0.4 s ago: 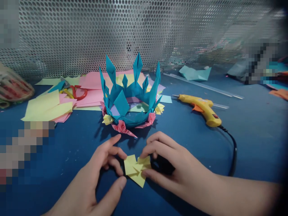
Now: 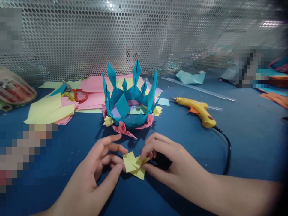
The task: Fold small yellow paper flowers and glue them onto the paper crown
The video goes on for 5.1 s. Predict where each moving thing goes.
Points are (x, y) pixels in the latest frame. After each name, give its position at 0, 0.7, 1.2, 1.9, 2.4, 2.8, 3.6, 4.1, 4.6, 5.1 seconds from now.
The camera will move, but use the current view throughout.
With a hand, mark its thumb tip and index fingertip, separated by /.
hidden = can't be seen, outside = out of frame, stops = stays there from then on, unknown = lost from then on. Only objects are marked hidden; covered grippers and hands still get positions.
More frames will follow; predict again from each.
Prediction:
small folded yellow paper flower: (135, 164) (131, 176) (131, 176) (134, 170) (132, 175) (133, 178) (130, 184) (127, 171) (132, 171) (141, 164)
left hand: (117, 157)/(122, 141) (120, 170)/(127, 154) (113, 171)/(119, 164) (127, 172)/(126, 176) (127, 173)/(130, 171) (126, 179)/(130, 178) (134, 187)/(121, 179) (131, 175)/(122, 183) (129, 169)/(132, 155) (134, 189)/(141, 174)
right hand: (148, 162)/(144, 164) (135, 168)/(129, 159) (138, 175)/(129, 162) (141, 174)/(140, 167) (142, 176)/(135, 172) (146, 178)/(140, 179) (133, 182)/(133, 163) (129, 190)/(135, 162) (138, 163)/(133, 151) (143, 157)/(137, 149)

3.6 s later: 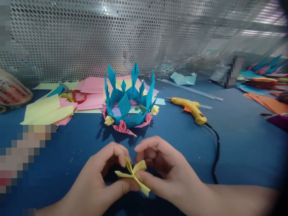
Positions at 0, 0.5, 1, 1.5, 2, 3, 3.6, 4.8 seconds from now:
small folded yellow paper flower: (134, 175) (129, 165) (134, 165) (142, 159) (141, 159) (141, 159) (141, 165) (142, 159)
left hand: (137, 179)/(125, 172) (134, 168)/(126, 176) (132, 163)/(134, 151) (137, 181)/(142, 168) (135, 186)/(145, 170) (137, 191)/(144, 169) (132, 183)/(138, 164) (130, 183)/(140, 165)
right hand: (137, 173)/(137, 156) (134, 180)/(138, 155) (139, 158)/(135, 147) (143, 152)/(138, 146) (145, 153)/(141, 154) (151, 158)/(148, 165) (144, 184)/(140, 158) (148, 160)/(147, 164)

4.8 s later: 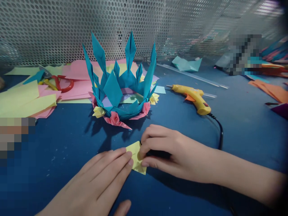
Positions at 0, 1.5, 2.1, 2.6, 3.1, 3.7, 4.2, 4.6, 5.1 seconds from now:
small folded yellow paper flower: (137, 158) (138, 158) (134, 156) (134, 157) (134, 156) (133, 158) (146, 174) (142, 166) (142, 168)
left hand: (121, 187)/(134, 165) (120, 185)/(138, 164) (115, 183)/(134, 174) (117, 182)/(135, 167) (122, 185)/(134, 170) (119, 181)/(134, 165) (113, 189)/(149, 190) (116, 182)/(142, 172) (113, 182)/(139, 177)
right hand: (143, 160)/(142, 163) (148, 153)/(138, 160) (147, 163)/(144, 169) (142, 158)/(142, 163) (141, 164)/(138, 167) (146, 162)/(144, 165) (146, 154)/(144, 163) (146, 154)/(143, 160) (147, 169)/(140, 162)

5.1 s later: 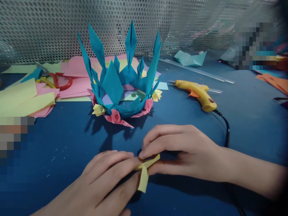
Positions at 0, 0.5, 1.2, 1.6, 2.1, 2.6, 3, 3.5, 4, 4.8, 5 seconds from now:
small folded yellow paper flower: (145, 169) (150, 167) (148, 162) (149, 163) (149, 164) (150, 162) (147, 163) (143, 153) (147, 157) (143, 156) (143, 156)
left hand: (115, 184)/(142, 177) (124, 191)/(146, 178) (129, 194)/(147, 176) (127, 193)/(145, 176) (128, 194)/(146, 173) (136, 202)/(147, 173) (122, 192)/(137, 161) (118, 185)/(136, 151) (121, 189)/(141, 159) (120, 191)/(143, 165) (120, 190)/(143, 165)
right hand: (150, 170)/(142, 163) (146, 158)/(152, 168) (151, 149)/(148, 153) (159, 152)/(155, 163) (158, 159)/(159, 166) unknown

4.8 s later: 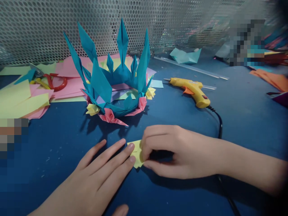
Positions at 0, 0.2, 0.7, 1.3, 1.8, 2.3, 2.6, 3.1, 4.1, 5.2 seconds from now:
small folded yellow paper flower: (137, 153) (137, 153) (136, 151) (137, 151) (137, 151) (135, 154) (134, 153) (134, 153) (132, 153) (137, 141)
left hand: (114, 188)/(137, 162) (114, 187)/(136, 162) (112, 185)/(137, 159) (112, 188)/(139, 163) (112, 187)/(136, 160) (113, 186)/(135, 167) (109, 186)/(136, 168) (112, 188)/(134, 173) (112, 181)/(128, 167) (142, 141)/(133, 157)
right hand: (147, 161)/(148, 168) (143, 163)/(147, 164) (142, 152)/(146, 161) (143, 149)/(150, 160) (147, 156)/(144, 165) (146, 168)/(147, 174) (143, 164)/(148, 171) (141, 164)/(144, 170) (139, 163)/(140, 164) (143, 147)/(146, 154)

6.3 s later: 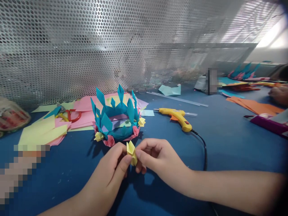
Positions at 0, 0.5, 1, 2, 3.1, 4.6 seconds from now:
small folded yellow paper flower: (132, 153) (132, 152) (131, 152) (131, 149) (134, 153) (130, 159)
left hand: (133, 154)/(133, 169) (127, 152)/(123, 158) (131, 151)/(134, 149) (132, 147)/(128, 151) (135, 156)/(136, 150) (134, 160)/(142, 163)
right hand: (131, 158)/(136, 162) (133, 154)/(134, 158) (134, 150)/(134, 158) (130, 151)/(134, 151) (134, 155)/(135, 156) (134, 156)/(134, 164)

